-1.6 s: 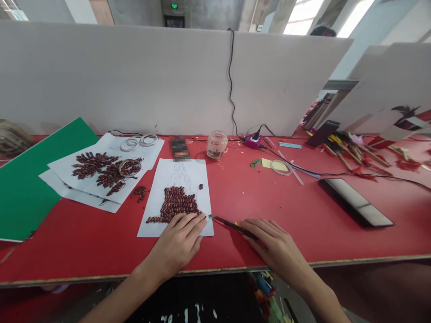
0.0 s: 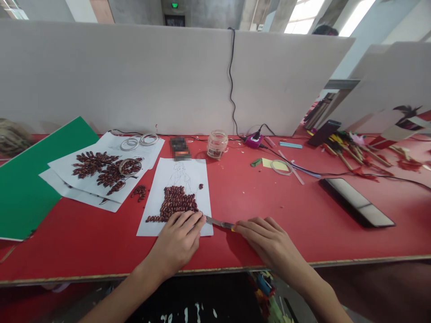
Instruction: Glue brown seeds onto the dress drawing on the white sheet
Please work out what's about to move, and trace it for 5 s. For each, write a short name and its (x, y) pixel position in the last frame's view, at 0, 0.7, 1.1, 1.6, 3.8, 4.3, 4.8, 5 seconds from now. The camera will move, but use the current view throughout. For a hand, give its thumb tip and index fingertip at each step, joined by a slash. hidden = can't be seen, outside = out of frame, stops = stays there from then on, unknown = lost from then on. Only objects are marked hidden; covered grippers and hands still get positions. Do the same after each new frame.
yellow utility knife: (236, 229) (240, 227) (239, 230) (240, 231) (239, 231) (239, 226) (249, 194) (246, 194)
right hand: (247, 233)/(233, 227) (250, 235)/(238, 225) (248, 236)/(234, 226) (247, 236)/(234, 225) (246, 233)/(233, 228) (245, 226)/(239, 222) (248, 196)/(246, 187) (238, 198)/(235, 189)

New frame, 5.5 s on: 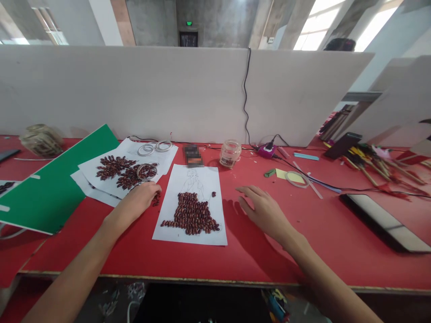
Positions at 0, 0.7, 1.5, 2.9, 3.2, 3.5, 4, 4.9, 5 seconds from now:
yellow utility knife: (266, 210) (272, 216) stops
left hand: (157, 195)/(160, 199) (209, 213)/(208, 219) (217, 220)/(215, 231) (157, 209)/(157, 214) (169, 210)/(169, 217) (222, 225)/(221, 232) (214, 222)/(220, 226) (217, 232)/(224, 223) (216, 231)/(224, 223)
right hand: (242, 196)/(235, 190) (230, 199)/(224, 196) (228, 202)/(222, 200) (227, 201)/(221, 199) (227, 202)/(220, 200) (228, 202)/(221, 200) (227, 202)/(221, 201) (233, 236)/(220, 229) (232, 236)/(220, 229)

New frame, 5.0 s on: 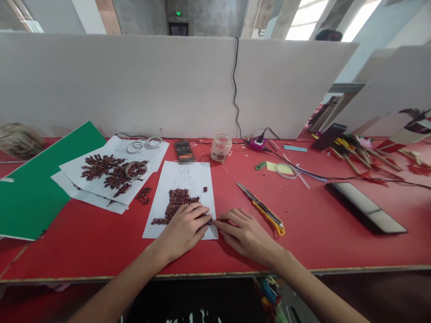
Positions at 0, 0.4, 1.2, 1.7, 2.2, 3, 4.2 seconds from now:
left hand: (208, 226)/(215, 217) (199, 215)/(205, 209) (146, 195)/(150, 200) (211, 220)/(211, 225) (207, 224)/(209, 221) (208, 222)/(213, 222) (150, 185)/(156, 186)
right hand: (224, 229)/(211, 223) (225, 229)/(212, 221) (226, 226)/(214, 221) (230, 221)/(220, 218) (228, 227)/(217, 225) (224, 230)/(212, 224) (224, 228)/(211, 218)

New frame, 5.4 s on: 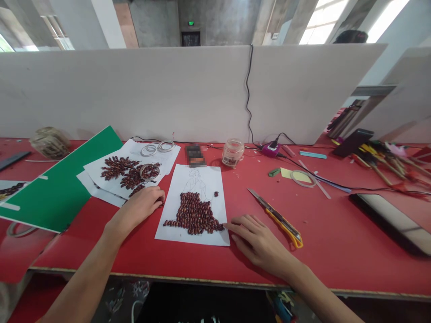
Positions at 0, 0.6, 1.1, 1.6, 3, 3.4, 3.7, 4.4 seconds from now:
left hand: (162, 201)/(162, 206) (181, 202)/(180, 208) (226, 223)/(225, 227) (218, 229)/(220, 227) (181, 205)/(184, 204) (142, 197)/(145, 196) (150, 195)/(155, 193) (155, 194)/(158, 197)
right hand: (236, 235)/(223, 227) (238, 232)/(224, 224) (242, 227)/(230, 221) (238, 238)/(225, 233) (233, 241)/(219, 230) (234, 242)/(220, 224) (233, 240)/(219, 225) (235, 237)/(223, 221)

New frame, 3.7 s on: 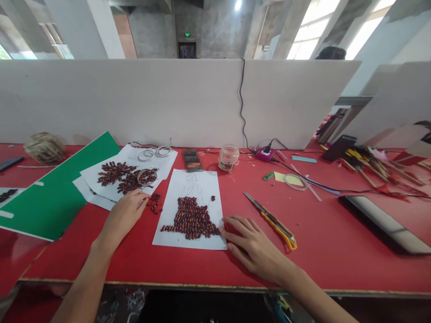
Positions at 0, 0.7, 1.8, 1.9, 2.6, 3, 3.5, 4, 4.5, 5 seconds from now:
left hand: (147, 199)/(152, 198) (152, 198)/(155, 202) (199, 192)/(195, 198) (199, 192)/(196, 198) (200, 201)/(196, 205) (191, 183)/(192, 188) (188, 182)/(191, 187) (195, 202)/(200, 196) (194, 209)/(199, 194) (196, 212)/(200, 195)
right hand: (230, 244)/(216, 229) (232, 240)/(220, 224) (197, 194)/(194, 193) (197, 194)/(194, 194) (199, 201)/(193, 199) (201, 197)/(200, 196) (202, 198)/(197, 197) (209, 204)/(199, 204) (209, 201)/(197, 203) (213, 200)/(198, 201)

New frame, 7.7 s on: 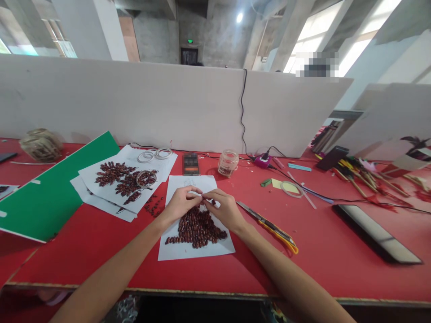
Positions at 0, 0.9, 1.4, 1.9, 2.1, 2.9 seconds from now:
left hand: (205, 198)/(202, 194) (191, 194)/(197, 195) (151, 186)/(156, 187) (152, 194)/(156, 197) (154, 195)/(156, 198) (201, 206)/(201, 208)
right hand: (205, 200)/(200, 198) (214, 208)/(199, 207) (214, 202)/(199, 200) (216, 199)/(204, 197) stops

